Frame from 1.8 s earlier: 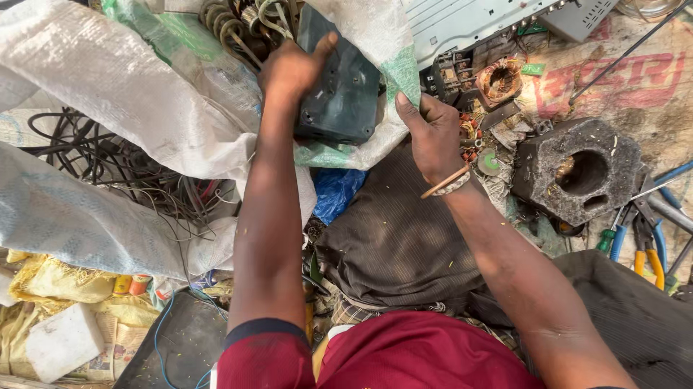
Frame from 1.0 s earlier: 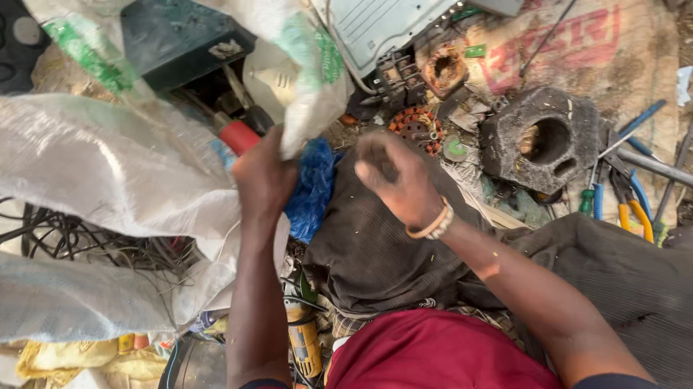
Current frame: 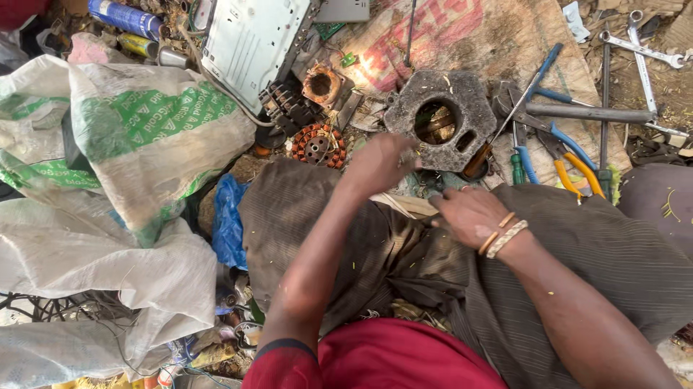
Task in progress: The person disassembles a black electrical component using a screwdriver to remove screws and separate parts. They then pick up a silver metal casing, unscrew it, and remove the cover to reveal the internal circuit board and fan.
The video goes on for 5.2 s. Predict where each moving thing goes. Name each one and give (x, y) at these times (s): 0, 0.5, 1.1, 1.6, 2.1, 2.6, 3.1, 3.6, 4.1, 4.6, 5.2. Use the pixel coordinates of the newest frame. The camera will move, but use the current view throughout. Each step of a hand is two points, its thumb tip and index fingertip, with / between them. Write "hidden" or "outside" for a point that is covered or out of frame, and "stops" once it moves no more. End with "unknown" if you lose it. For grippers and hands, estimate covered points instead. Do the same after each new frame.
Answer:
silver and black metal player casing: (254, 43) (265, 25) (221, 7) (373, 87) (376, 90) (376, 77) (383, 68) (373, 94) (363, 109) (352, 94) (368, 97)
green-handled screwdriver: (515, 151) (515, 151) (515, 151) (515, 151) (515, 151) (515, 151) (515, 151) (523, 146) (530, 140) (540, 140) (444, 164)
left hand: (417, 161)/(413, 145) (303, 40)/outside outside (372, 143)/(335, 126) (361, 138)/(324, 122) (359, 140)/(320, 122) (366, 138)/(329, 127) (377, 143)/(344, 116) (376, 147)/(346, 123) (371, 145)/(342, 105) (405, 148)/(380, 109)
right hand: (433, 223)/(440, 205) (420, 218)/(424, 204) (428, 183)/(430, 165) (433, 180)/(439, 165) (445, 210)/(447, 190) (629, 132)/(636, 129) (534, 166)/(553, 169) (522, 172)/(525, 167) (536, 167)/(554, 163) (582, 161)/(587, 130) (551, 156)/(560, 124)

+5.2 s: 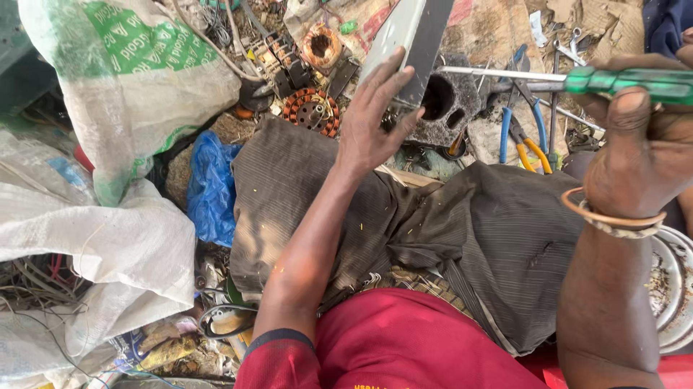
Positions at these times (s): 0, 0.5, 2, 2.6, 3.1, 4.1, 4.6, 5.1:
silver and black metal player casing: (412, 45) (409, 48) (427, 99) (440, 101) (433, 97) (426, 94) (428, 99) (431, 100)
green-handled screwdriver: (568, 79) (576, 123) (661, 163) outside outside (651, 82) (649, 90) (667, 72)
left hand: (422, 115)/(409, 67) (408, 114)/(378, 58) (472, 98)/(481, 93) (517, 131)/(565, 95) (515, 124)/(559, 93) (517, 117)/(552, 88) (514, 120)/(553, 89) (519, 124)/(558, 94)
right hand: (622, 95)/(619, 71) (615, 145)/(660, 118) (681, 177)/outside outside outside (689, 44)/outside (679, 55)/outside unknown

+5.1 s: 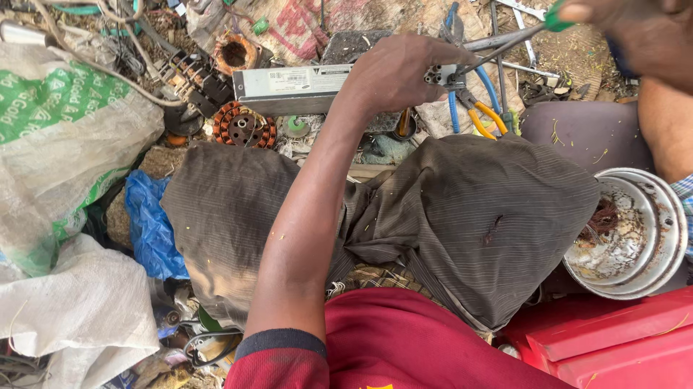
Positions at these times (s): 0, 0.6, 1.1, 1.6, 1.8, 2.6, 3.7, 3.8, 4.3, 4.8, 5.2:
silver and black metal player casing: (346, 86) (342, 85) (348, 81) (351, 84) (351, 83) (345, 83) (347, 82) (342, 83) (437, 66) (426, 66) (424, 61)
green-handled screwdriver: (543, 19) outside (557, 17) (525, 22) (543, 5) (588, 5) (483, 11) (542, 2) (480, 5) (381, 9) (366, 7)
left hand: (442, 91)/(471, 52) (441, 93)/(463, 54) (452, 83)/(459, 64) (460, 80)/(464, 56) (463, 73)/(464, 56) (458, 62)/(449, 52) (269, 95)/(218, 49) (286, 96)/(239, 47) (386, 93)/(365, 58) (383, 95)/(374, 67) (383, 92)/(375, 63)

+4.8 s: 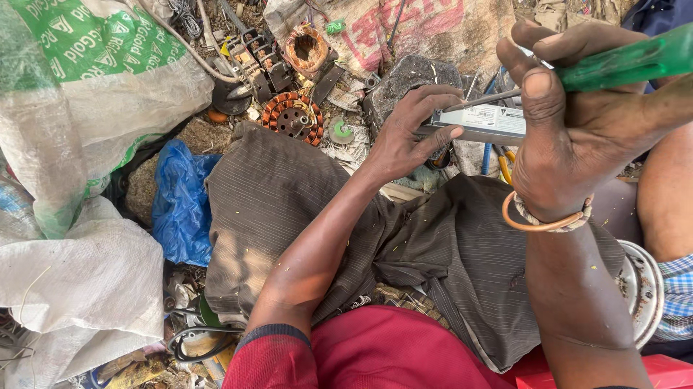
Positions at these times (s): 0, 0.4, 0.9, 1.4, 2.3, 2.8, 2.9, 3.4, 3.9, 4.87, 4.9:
silver and black metal player casing: (514, 123) (514, 118) (514, 113) (517, 112) (529, 116) (521, 115) (519, 114) (504, 113) (508, 114) (483, 110) (483, 112)
green-handled screwdriver: (568, 79) (560, 73) (552, 83) (542, 96) (552, 79) (558, 78) (548, 81) (562, 73) (565, 78) (559, 116) (556, 118)
left hand: (461, 134)/(459, 105) (462, 132)/(461, 102) (465, 131)/(462, 104) (468, 132)/(460, 87) (466, 131)/(463, 96) (464, 129)/(463, 104) (462, 130)/(462, 103) (460, 127)/(461, 103) (458, 122)/(463, 104) (196, 98)/(158, 71) (143, 91)/(82, 68)
right hand: (544, 88)/(565, 85) (536, 79)/(562, 73) (531, 81)/(559, 69) (533, 91)/(566, 74) (561, 82)/(596, 57) (524, 83)/(586, 48) (521, 90)/(578, 58) (509, 86)/(537, 67) (501, 88)/(524, 66) (539, 88)/(540, 93) (537, 90)/(537, 93)

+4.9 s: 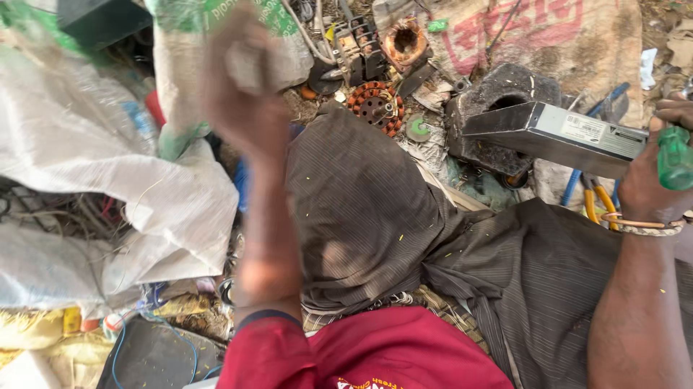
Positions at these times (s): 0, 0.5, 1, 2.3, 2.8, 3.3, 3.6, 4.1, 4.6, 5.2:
silver and black metal player casing: (583, 135) (608, 165) (652, 182) (578, 144) (563, 129) (616, 157) (613, 144) (608, 136) (599, 135) (600, 132)
green-handled screwdriver: (674, 153) (662, 147) outside outside (589, 169) (571, 179) (572, 171) outside outside outside
left hand: (275, 55)/(241, 26) (481, 165)/(488, 101) (613, 210)/(645, 151) (498, 150)/(498, 80) (558, 150)/(562, 65) (484, 165)/(504, 122) (492, 154)/(505, 109) (494, 151)/(506, 106) (488, 147)/(481, 103) (496, 136)/(508, 90)
right hand: (655, 120)/(655, 124) (652, 145)/(662, 135) outside outside (553, 160)/(575, 145) (576, 172)/(580, 134) (564, 158)/(584, 121) (685, 162)/outside outside outside/(682, 141)

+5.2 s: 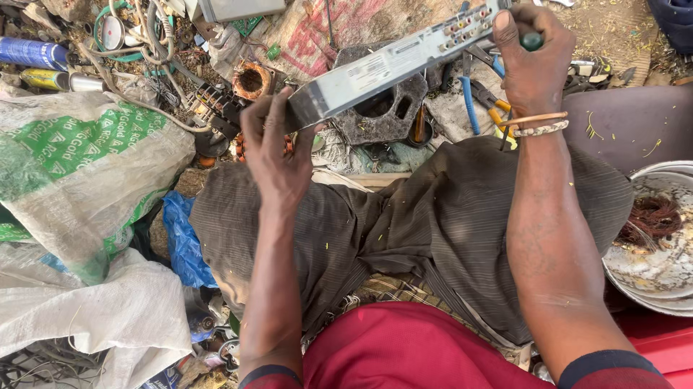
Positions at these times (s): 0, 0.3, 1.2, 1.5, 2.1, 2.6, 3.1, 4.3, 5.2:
silver and black metal player casing: (398, 65) (336, 89) (352, 82) (352, 77) (352, 70) (376, 66) (367, 74) (372, 85) (378, 90)
green-handled screwdriver: (531, 42) (471, 71) (439, 100) (438, 100) (427, 98) (477, 120) hidden (480, 149) (480, 149)
amber-handled screwdriver: (421, 113) (421, 113) (421, 113) (421, 113) (421, 113) (421, 113) (421, 113) (463, 68) (400, 119)
left hand: (319, 123)/(287, 90) (351, 104)/(329, 50) (365, 92)/(370, 44) (375, 91)/(377, 36) (349, 66)/(372, 10) (359, 125)/(365, 105) (376, 126)/(384, 112) (343, 87)/(307, 80) (364, 92)/(318, 80)
right hand: (493, 26)/(500, 16) (433, 81)/(449, 42) (396, 97)/(423, 63) (394, 99)/(423, 59) (387, 90)/(425, 54) (417, 99)/(417, 68) (445, 103)/(427, 69) (474, 86)/(478, 82) (411, 131)/(418, 120)

